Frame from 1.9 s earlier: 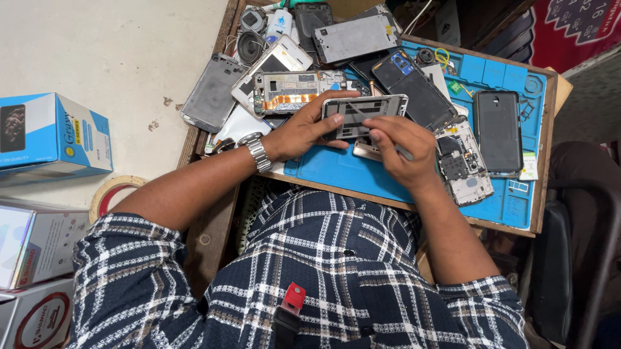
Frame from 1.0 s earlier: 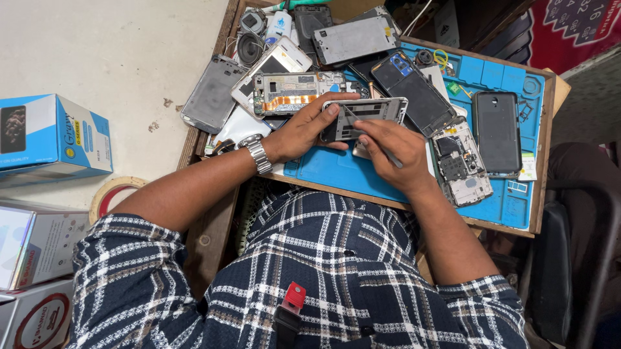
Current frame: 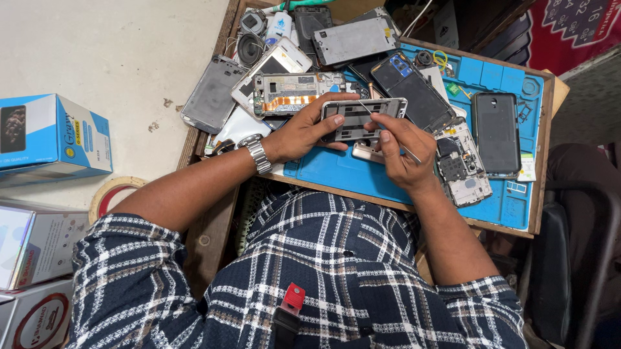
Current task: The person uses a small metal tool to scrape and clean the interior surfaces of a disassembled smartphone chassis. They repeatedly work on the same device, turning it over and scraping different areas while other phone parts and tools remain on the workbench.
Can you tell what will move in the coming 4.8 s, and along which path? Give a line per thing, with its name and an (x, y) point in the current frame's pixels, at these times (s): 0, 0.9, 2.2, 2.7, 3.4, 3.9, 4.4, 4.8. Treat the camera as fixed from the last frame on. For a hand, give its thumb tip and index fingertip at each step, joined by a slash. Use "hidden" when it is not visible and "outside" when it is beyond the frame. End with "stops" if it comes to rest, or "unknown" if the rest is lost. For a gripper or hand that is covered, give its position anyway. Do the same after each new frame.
thin metal scraping tool: (390, 133) (393, 134) (374, 129) (395, 134) (416, 131) (407, 145) (390, 151) (375, 153)
left hand: (341, 118)/(356, 97) (342, 118)/(357, 97) (339, 112)/(353, 92) (341, 114)/(356, 93) (340, 113)/(355, 93) (341, 114)/(356, 93) (340, 109)/(356, 94) (337, 102)/(358, 94)
right hand: (384, 129)/(374, 115) (391, 129)/(378, 116) (373, 127)/(360, 115) (389, 124)/(375, 114) (413, 117)/(399, 107) (405, 136)/(396, 141) (379, 146)/(371, 148) (368, 150)/(358, 152)

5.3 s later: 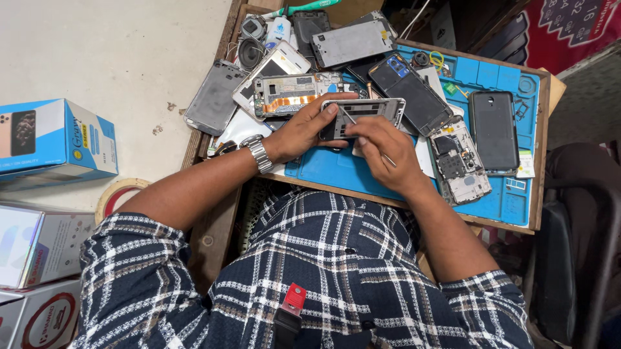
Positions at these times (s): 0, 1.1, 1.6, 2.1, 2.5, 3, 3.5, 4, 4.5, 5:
thin metal scraping tool: (368, 137) (394, 145) (406, 140) (359, 148) (362, 153) (386, 147) (389, 141) (367, 157) (392, 139) (360, 156)
right hand: (364, 138)/(352, 130) (386, 139)/(376, 143) (403, 126)/(391, 129) (355, 149)/(341, 140) (357, 153)/(346, 151) (383, 146)/(371, 150) (381, 128)/(369, 127) (361, 156)/(353, 158) (384, 129)/(373, 131) (351, 153)/(342, 155)

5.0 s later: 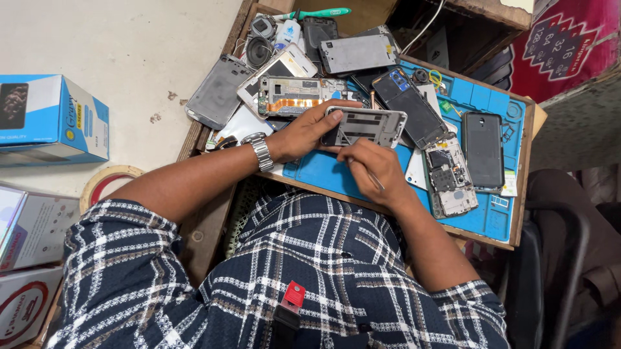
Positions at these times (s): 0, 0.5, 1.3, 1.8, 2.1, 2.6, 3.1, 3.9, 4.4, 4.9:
thin metal scraping tool: (362, 161) (416, 147) (373, 164) (402, 145) (407, 150) (383, 153) (366, 165) (408, 151) stops
right hand: (353, 157)/(345, 158) (405, 143)/(391, 146) (367, 161)/(357, 162) (395, 138)/(384, 138) (399, 137)/(387, 139) (374, 137)/(361, 133) (352, 162)/(343, 162) (398, 142)/(385, 143) unknown

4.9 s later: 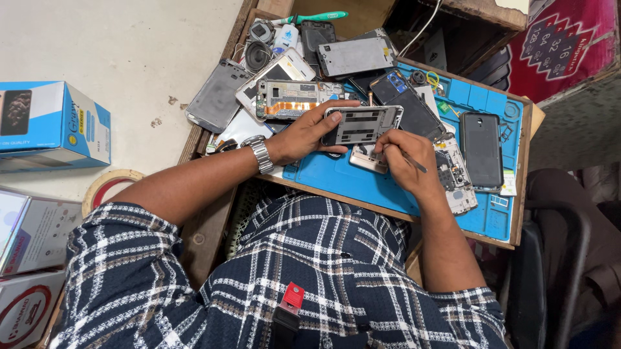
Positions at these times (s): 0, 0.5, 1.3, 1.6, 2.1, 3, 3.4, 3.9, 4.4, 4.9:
thin metal scraping tool: (402, 154) (401, 153) (400, 154) (401, 154) (401, 155) (402, 155) (391, 161) (364, 155) (372, 167) (371, 162)
right hand: (392, 146)/(380, 148) (391, 146)/(380, 148) (391, 146)/(380, 149) (391, 146)/(380, 149) (392, 147)/(379, 150) (391, 147)/(380, 149) (376, 150)/(368, 150) (354, 148)/(348, 143) (357, 152)/(353, 143) (360, 148)/(362, 141)

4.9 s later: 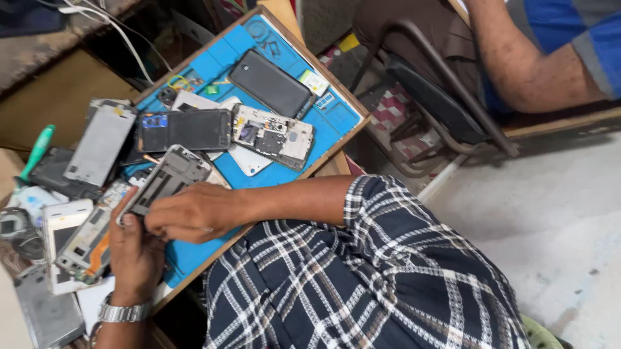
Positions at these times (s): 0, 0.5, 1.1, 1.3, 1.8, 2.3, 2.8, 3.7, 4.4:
gray smartphone chassis with white rim: (165, 188) (172, 197) (158, 216) (151, 213) (149, 215) (153, 219) stops
thin metal scraping tool: (189, 227) (202, 227) (185, 216) (189, 211) (192, 204) (192, 246) (208, 202) (191, 243) (174, 251)
left hand: (127, 212)/(137, 187) (130, 222)/(146, 199) (118, 235)/(134, 205) (116, 237)/(128, 208) (112, 238)/(127, 207) (114, 240)/(131, 209) (113, 240)/(130, 208) (111, 240)/(129, 208) (116, 239)/(133, 209)
right hand: (167, 229)/(159, 226) (172, 239)/(173, 230) (183, 211)/(168, 217) (178, 207)/(165, 211) (178, 201)/(167, 207) (175, 249)/(167, 258) (190, 203)/(192, 211) (179, 243)/(178, 246) (163, 248)/(154, 253)

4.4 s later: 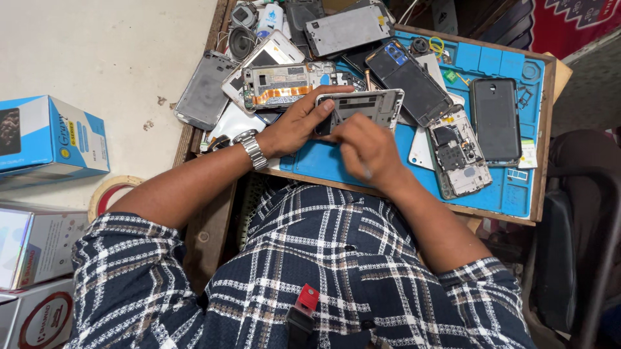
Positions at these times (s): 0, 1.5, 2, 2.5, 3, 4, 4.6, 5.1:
thin metal scraping tool: (353, 148) (357, 151) (373, 141) (381, 141) (396, 137) (355, 161) (373, 154) (371, 154)
right hand: (349, 139)/(341, 136) (348, 136)/(340, 134) (365, 125)/(357, 125) (375, 120)/(366, 121) (388, 115)/(378, 118) (348, 156)/(342, 159) (360, 146)/(349, 153) (360, 146)/(352, 152)

